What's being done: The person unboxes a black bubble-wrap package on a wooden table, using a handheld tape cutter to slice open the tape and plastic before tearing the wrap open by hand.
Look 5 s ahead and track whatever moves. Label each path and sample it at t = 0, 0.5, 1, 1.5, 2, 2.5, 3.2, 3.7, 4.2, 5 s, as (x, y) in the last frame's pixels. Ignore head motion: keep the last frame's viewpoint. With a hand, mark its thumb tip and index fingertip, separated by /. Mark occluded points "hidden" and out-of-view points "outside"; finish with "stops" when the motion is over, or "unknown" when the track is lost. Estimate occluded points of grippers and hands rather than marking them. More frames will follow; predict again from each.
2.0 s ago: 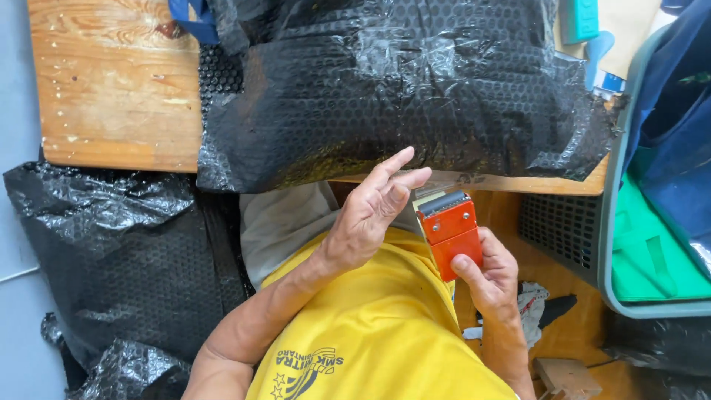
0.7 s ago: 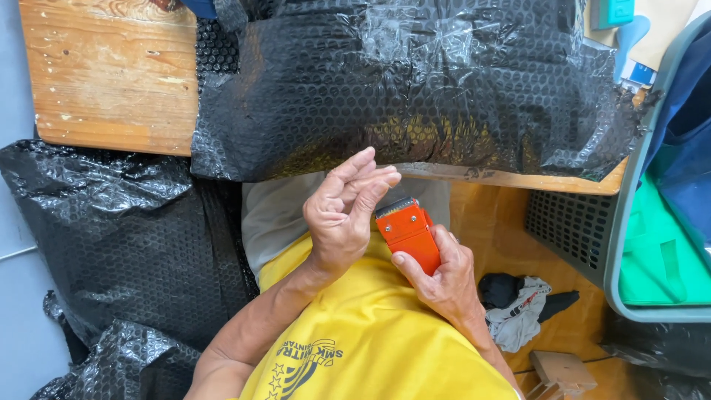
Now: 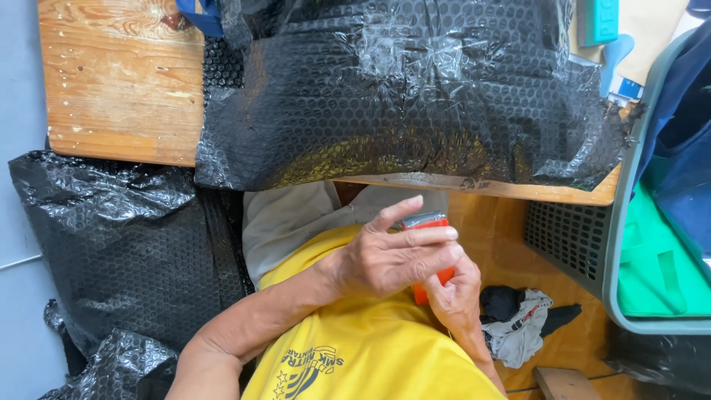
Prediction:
orange tape dispenser: (431, 247) (471, 245) (598, 201) (584, 193) (584, 193) (584, 193) (584, 193) hidden hidden hidden
piece of clear tape: hidden hidden (475, 186) (421, 175) (358, 179) (312, 155) (322, 125) (255, 9) outside hidden
left hand: (440, 260)/(459, 252) (511, 336)/(523, 330) (420, 233)/(440, 143) (298, 208)/(374, 127) (267, 270)/(310, 142) (200, 273)/(242, 137) (234, 141)/(170, 61) (236, 16)/(231, 20) (245, 23)/(239, 15) (215, 40)/(237, 29)
right hand: (421, 261)/(429, 257) (475, 254)/(467, 254) (572, 196)/(592, 211) (601, 200)/(602, 197) (383, 167)/(388, 164) (352, 132)/(355, 115) (331, 112)/(345, 112) (271, 15)/outside outside outside

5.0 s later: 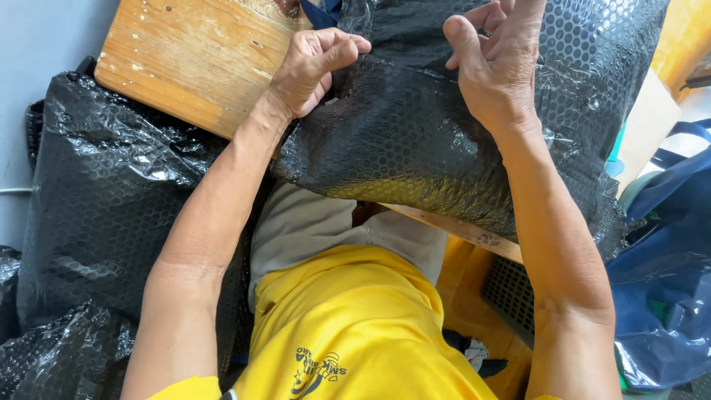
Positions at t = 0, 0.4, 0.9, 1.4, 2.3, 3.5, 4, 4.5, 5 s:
black bubble-wrap package: (469, 94) (469, 94) (469, 94) (469, 94) (469, 94) (469, 94) (469, 94) (487, 89) (482, 97)
piece of clear tape: hidden hidden (414, 47) (395, 69) (403, 74) (413, 67) stops
left hand: (356, 52)/(367, 47) (370, 75)/(367, 53) (371, 74)/(368, 57) (370, 75)/(368, 57) (370, 75)/(367, 57) (366, 73)/(365, 53) (366, 74)/(363, 56) (397, 134)/(388, 86) (389, 141)/(363, 83)
right hand: (454, 21)/outside (450, 23)/outside (431, 35)/(432, 43) (397, 61)/(405, 67) (399, 78)/outside (362, 124)/(414, 40) (430, 137)/(477, 59) (572, 173)/(620, 132) (544, 180)/(599, 149)

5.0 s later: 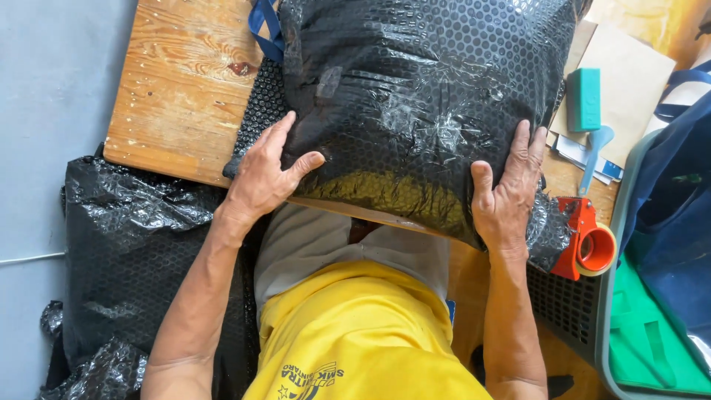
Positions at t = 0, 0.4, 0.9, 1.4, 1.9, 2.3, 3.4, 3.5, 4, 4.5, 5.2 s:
black bubble-wrap package: (417, 100) (416, 97) (411, 98) (381, 83) (390, 89) (391, 83) (405, 103) (403, 103) (400, 101) (402, 102) (406, 103)
left hand: (321, 156)/(295, 113) (272, 117)/(279, 121) (303, 122)/(275, 99) (266, 130)/(223, 108) (257, 113)/(231, 66) (255, 58)/(234, 9) (222, 168)/(168, 140) (237, 173)/(173, 144) (215, 155)/(169, 140) (252, 159)/(216, 145) (233, 139)/(216, 137)
right hand: (478, 162)/(527, 121) (482, 163)/(529, 120) (463, 162)/(516, 123) (313, 251)/(346, 169) (565, 105)/(581, 93) (547, 126)/(573, 114) (282, 171)/(273, 151) (255, 172)/(246, 152) (272, 172)/(268, 162) (253, 165)/(241, 141) (266, 181)/(258, 159)

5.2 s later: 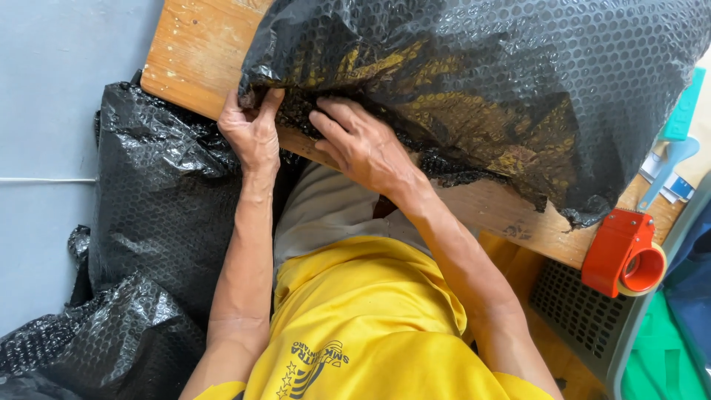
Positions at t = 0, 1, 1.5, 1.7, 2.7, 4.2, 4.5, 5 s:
black bubble-wrap package: (475, 73) (460, 72) (448, 65) (455, 66) (458, 78) (481, 76) (484, 76) (489, 76)
left hand: (281, 87)/(264, 83) (389, 142)/(380, 146) (430, 147)/(420, 156) (473, 154)/(451, 157) (484, 168)/(480, 167) (531, 144)/(525, 150) (537, 139)/(524, 151) (550, 117)/(536, 132)
right hand: (315, 140)/(310, 114) (407, 142)/(409, 122) (479, 148)/(482, 139) (479, 159)/(486, 145) (531, 171)/(530, 163) (531, 167)/(529, 171) (533, 164)/(529, 167) (541, 172)/(548, 170)

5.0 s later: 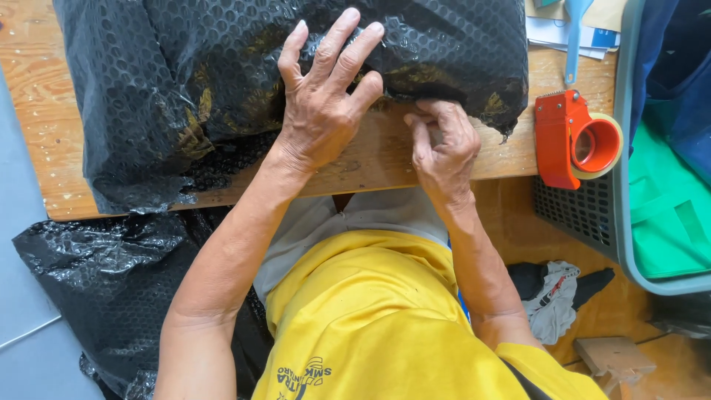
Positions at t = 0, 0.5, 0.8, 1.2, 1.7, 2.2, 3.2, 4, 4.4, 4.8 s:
black bubble-wrap package: (294, 58) (295, 58) (294, 62) (292, 64) (295, 67) (300, 64) (291, 60) (300, 67) (300, 71) (298, 80)
left hand: (372, 66)/(371, 87) (372, 73)/(368, 91) (371, 74)/(369, 93) (371, 77)/(365, 93) (442, 118)/(472, 103) (434, 109)/(479, 98) (412, 112)/(425, 108) (336, 136)/(354, 112) (346, 151)/(362, 132) (364, 162)/(360, 169)
right hand: (414, 116)/(416, 112) (456, 118)/(457, 113) (457, 110)/(471, 97) (482, 138)/(473, 119) (492, 120)/(487, 121) (501, 106)/(504, 102) (507, 80)/(520, 64) (468, 107)/(516, 78) (370, 144)/(372, 139) (380, 162)/(389, 150)

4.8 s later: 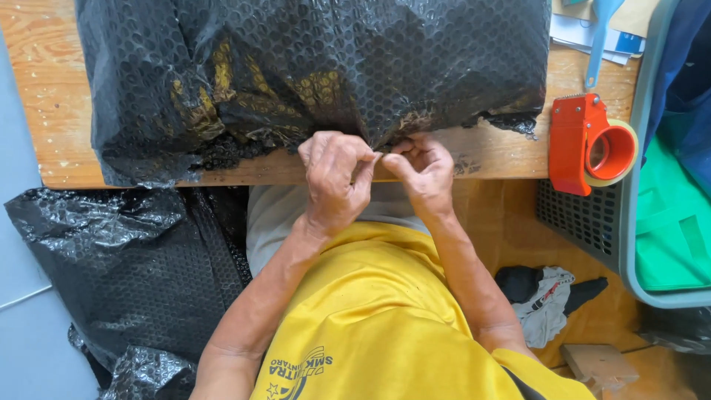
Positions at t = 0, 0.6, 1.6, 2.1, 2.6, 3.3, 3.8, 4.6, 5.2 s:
black bubble-wrap package: (317, 61) (324, 73) (324, 72) (325, 71) (326, 75) (332, 73) (334, 72) (324, 53) (323, 43)
left hand: (378, 153)/(373, 160) (298, 152)/(302, 151) (248, 154)/(246, 152) (228, 151)/(221, 162) (229, 172)/(211, 163) (203, 177)/(194, 180) (202, 177)/(186, 177) (107, 150)/(134, 149) (182, 155)/(169, 135)
right hand: (391, 155)/(402, 142) (421, 142)/(413, 141) (415, 133)/(411, 145) (414, 133)/(410, 145) (415, 133)/(410, 142) (414, 133)/(406, 145) (413, 131)/(406, 146) (421, 98)/(403, 100) (430, 90)/(414, 85)

